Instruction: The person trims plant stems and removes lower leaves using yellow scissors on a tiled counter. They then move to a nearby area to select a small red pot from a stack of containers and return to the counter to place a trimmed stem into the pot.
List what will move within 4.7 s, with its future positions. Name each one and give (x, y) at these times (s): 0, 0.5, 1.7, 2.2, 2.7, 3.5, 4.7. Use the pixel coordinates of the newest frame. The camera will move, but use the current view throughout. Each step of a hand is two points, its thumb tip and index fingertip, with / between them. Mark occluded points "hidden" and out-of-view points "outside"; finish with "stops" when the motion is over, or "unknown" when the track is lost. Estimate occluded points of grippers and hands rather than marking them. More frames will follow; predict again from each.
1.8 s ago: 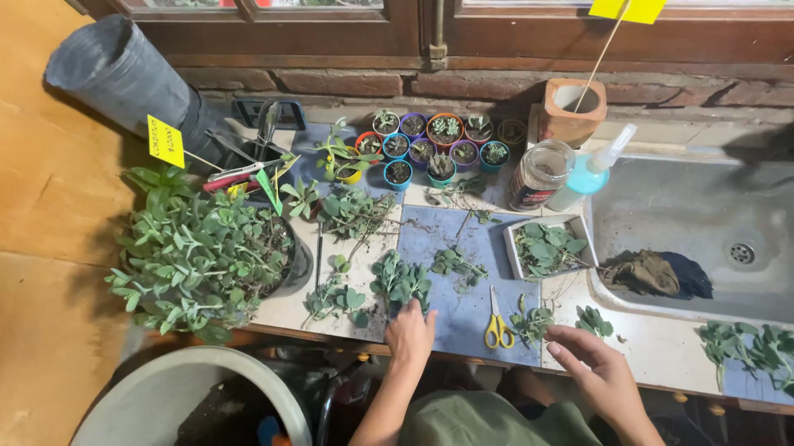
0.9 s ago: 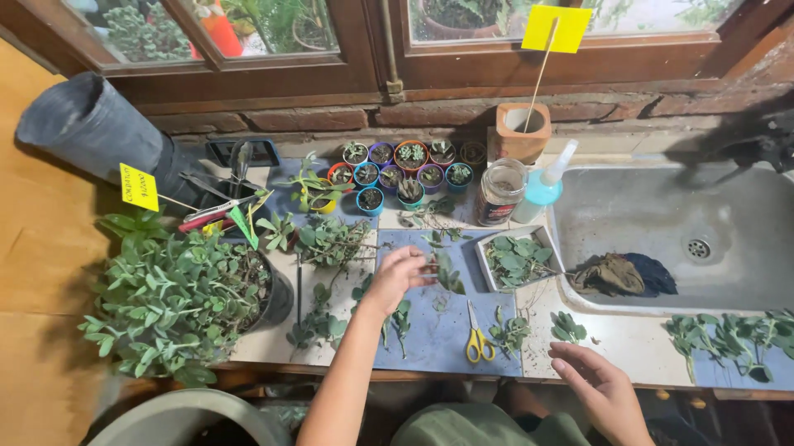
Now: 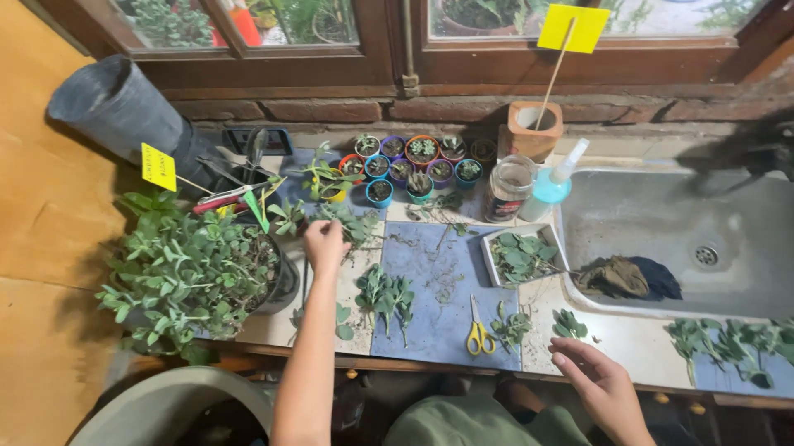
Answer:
bushy sprig with small leaves: (510, 328) (510, 328) (532, 350) (471, 301) (343, 219) hidden hidden
compact green succulent cutting: (568, 326) (568, 326) (568, 326) (568, 326) (568, 326) (568, 326) (599, 318)
left hand: (336, 224)/(338, 224) (359, 230)/(345, 222) (522, 351)/(524, 347) (456, 300)/(455, 298) (330, 218)/(323, 222) (331, 228)/(325, 229) (410, 276)/(401, 267)
right hand: (557, 361)/(551, 347) (563, 359)/(558, 349) (543, 333)/(558, 357) (552, 342)/(537, 350) (557, 339)/(544, 345) (589, 351)/(585, 354) (592, 336)/(590, 344)

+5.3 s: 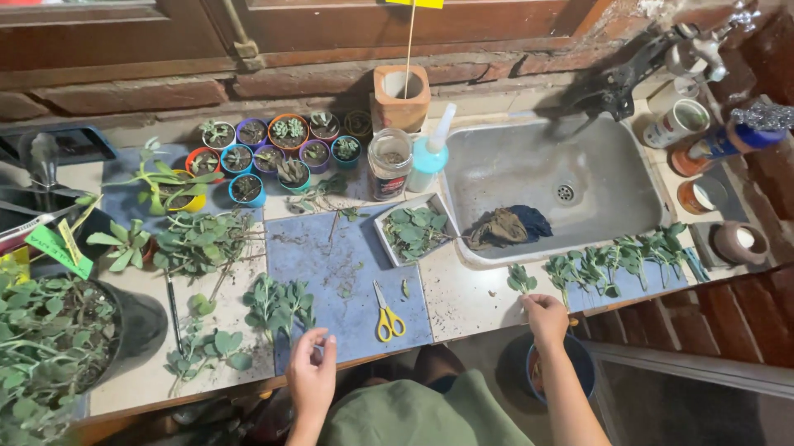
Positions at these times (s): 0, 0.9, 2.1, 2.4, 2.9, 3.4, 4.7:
slender succulent cutting with small leaves: (190, 356) (190, 356) (171, 364) (231, 341) (398, 306) (425, 311) (498, 291)
left hand: (329, 340)/(327, 334) (293, 326)/(288, 330) (173, 392)/(174, 386) (236, 379)/(239, 369) (390, 338)/(393, 328) (422, 341)/(429, 336) (337, 358)/(335, 352)
right hand: (525, 296)/(526, 304) (398, 351)/(397, 334) (408, 338)/(409, 329) (385, 333)/(387, 325) (403, 331)/(395, 326) (425, 340)/(426, 335) (510, 308)/(507, 301)

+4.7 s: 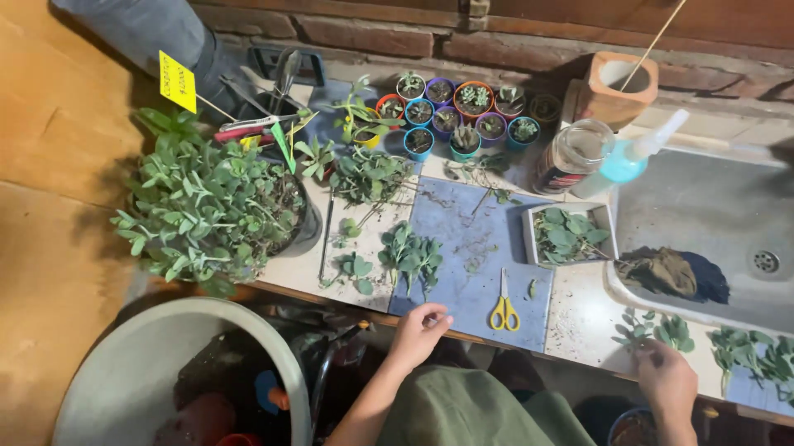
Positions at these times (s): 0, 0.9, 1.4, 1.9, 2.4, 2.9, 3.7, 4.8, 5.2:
compact green succulent cutting: (674, 333) (674, 333) (661, 329) (614, 315) stops
slender succulent cutting with small leaves: (635, 330) (599, 316) stops
tiny succulent cutting: (342, 266) (342, 266) (342, 266) (342, 266) (363, 262) (529, 296) (641, 331) (649, 325) (584, 286)
left hand: (450, 318)/(448, 313) (336, 284)/(332, 280) (341, 278)/(337, 272) (332, 275)/(332, 272) (395, 285)/(396, 274) (530, 310)/(526, 312) (532, 320)/(537, 319) (329, 285)/(332, 282) (345, 290)/(341, 287)
right hand: (644, 353)/(640, 344) (693, 375)/(695, 378) (662, 348)/(654, 356) (619, 336)/(613, 340) (627, 328)/(627, 327) (557, 332)/(553, 328) (642, 350)/(639, 360) (642, 344)/(642, 348) (575, 304)/(581, 305)

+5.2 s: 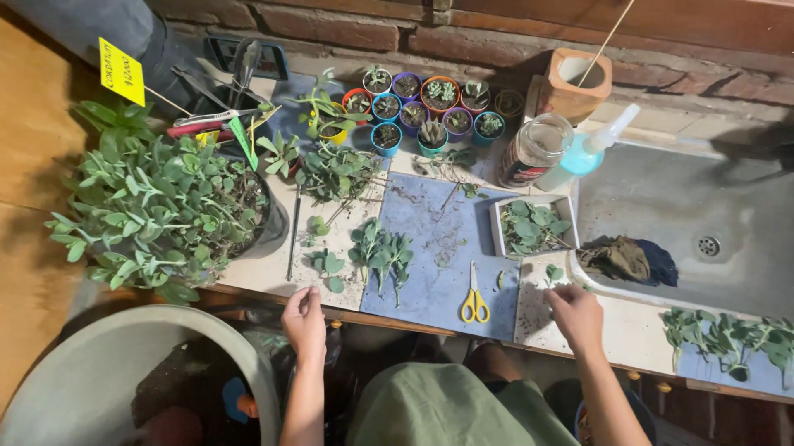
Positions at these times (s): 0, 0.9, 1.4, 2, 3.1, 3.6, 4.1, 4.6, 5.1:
succulent cutting with broad round leaves: (328, 269) (329, 262) (395, 271) (524, 293) (565, 318) (540, 295) (547, 291) (549, 298) (542, 288)
left hand: (319, 289)/(315, 287) (338, 268)/(335, 273) (397, 283)/(404, 274) (512, 314)/(512, 298) (545, 336)/(551, 295) (538, 307)/(533, 273) (542, 315)/(528, 262) (538, 313)/(535, 267) (529, 302)/(523, 258)
right hand: (545, 293)/(550, 293) (539, 312)/(542, 318) (516, 304)/(514, 299) (532, 303)/(524, 282) (554, 315)/(550, 279) (538, 323)/(538, 319) (530, 311)/(536, 315) (535, 312)/(525, 307) (531, 307)/(522, 299)

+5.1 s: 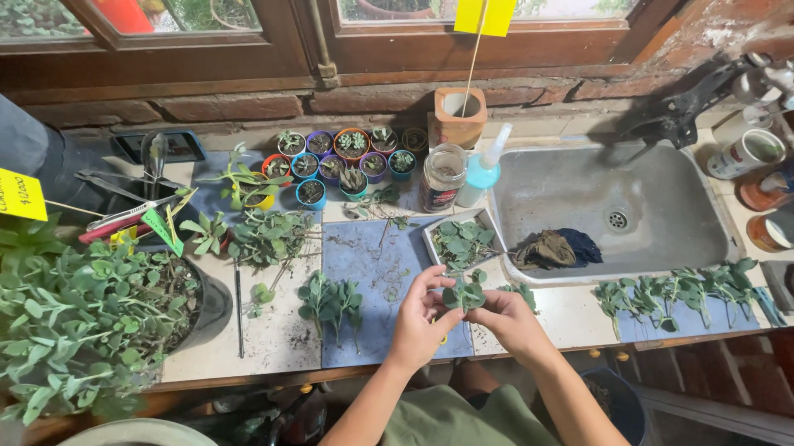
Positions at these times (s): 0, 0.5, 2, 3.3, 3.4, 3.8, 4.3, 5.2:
succulent cutting with broad round leaves: (463, 294) (458, 291) (416, 286) (432, 296) (422, 291) (406, 276) (455, 279) (446, 281)
left hand: (460, 309)/(445, 271) (459, 310)/(433, 265) (431, 282)/(424, 268) (452, 286)/(438, 277) (444, 282)/(428, 270) (419, 281)/(413, 255) (437, 289)/(445, 250) (445, 288)/(437, 265)
right hand: (465, 313)/(457, 309) (457, 313)/(458, 313) (469, 256)/(468, 252) (463, 288)/(459, 290) (460, 284)/(457, 288) (469, 254)/(479, 240) (450, 295)/(452, 283) (463, 303)/(456, 293)

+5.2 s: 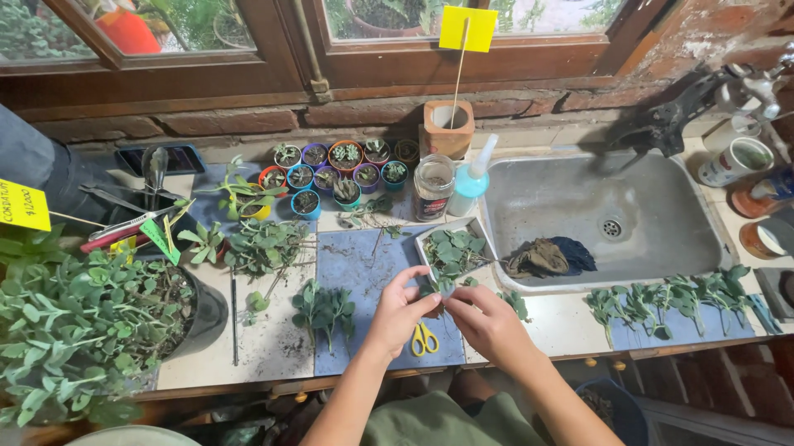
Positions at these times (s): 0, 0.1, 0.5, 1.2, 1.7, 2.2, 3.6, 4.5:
succulent cutting with broad round leaves: (438, 287) (438, 288) (433, 290) (396, 282) (413, 291) (412, 293) (457, 300) (460, 302)
left hand: (437, 295)/(431, 272) (438, 295)/(430, 272) (439, 298)/(426, 272) (414, 280)/(409, 273) (430, 283)/(420, 283) (430, 287)/(419, 283) (456, 312)/(453, 303) (431, 311)/(430, 305)
right hand: (454, 309)/(447, 299) (457, 307)/(447, 299) (448, 305)/(447, 307) (463, 272)/(465, 265) (434, 290)/(430, 284) (435, 288)/(432, 285) (473, 300)/(480, 300) (470, 312)/(472, 310)

